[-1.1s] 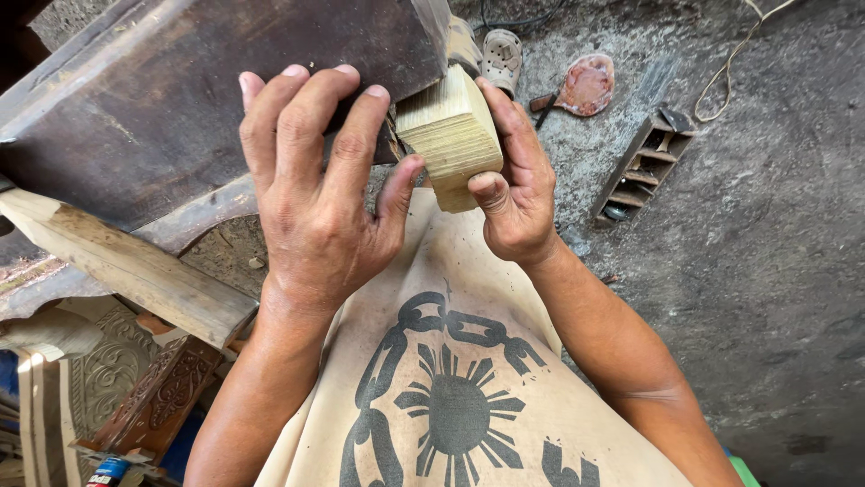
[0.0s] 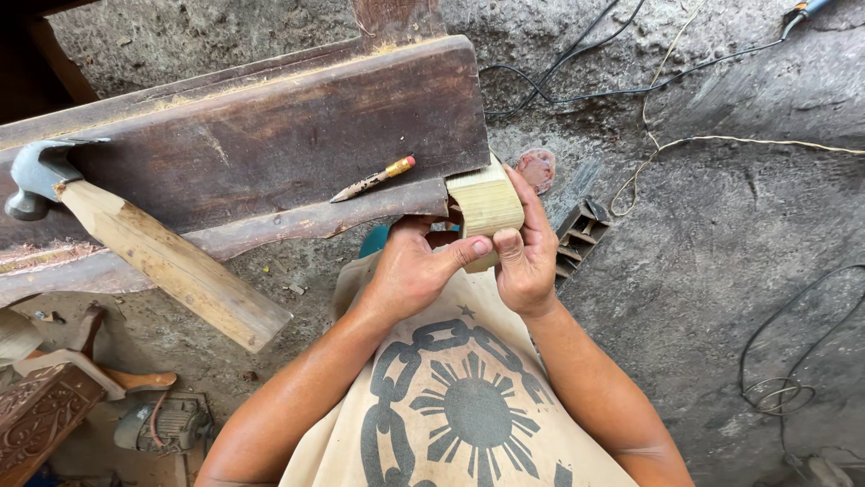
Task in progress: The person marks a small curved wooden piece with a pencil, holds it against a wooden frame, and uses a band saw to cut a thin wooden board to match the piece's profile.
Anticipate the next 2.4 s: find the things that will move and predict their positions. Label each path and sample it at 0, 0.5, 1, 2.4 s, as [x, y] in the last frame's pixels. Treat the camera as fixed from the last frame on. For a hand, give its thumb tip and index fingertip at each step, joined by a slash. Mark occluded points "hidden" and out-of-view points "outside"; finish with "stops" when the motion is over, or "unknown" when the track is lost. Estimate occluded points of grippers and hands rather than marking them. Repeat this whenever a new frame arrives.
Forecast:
small curved pale wooden piece: [485, 210] [489, 211] [495, 211] [510, 208]
left hand: [484, 244]/[475, 213] [489, 238]/[480, 215] [474, 235]/[478, 209] [176, 276]/[184, 266]
right hand: [507, 238]/[505, 169] [511, 224]/[509, 167] [514, 220]/[502, 178] [533, 205]/[519, 177]

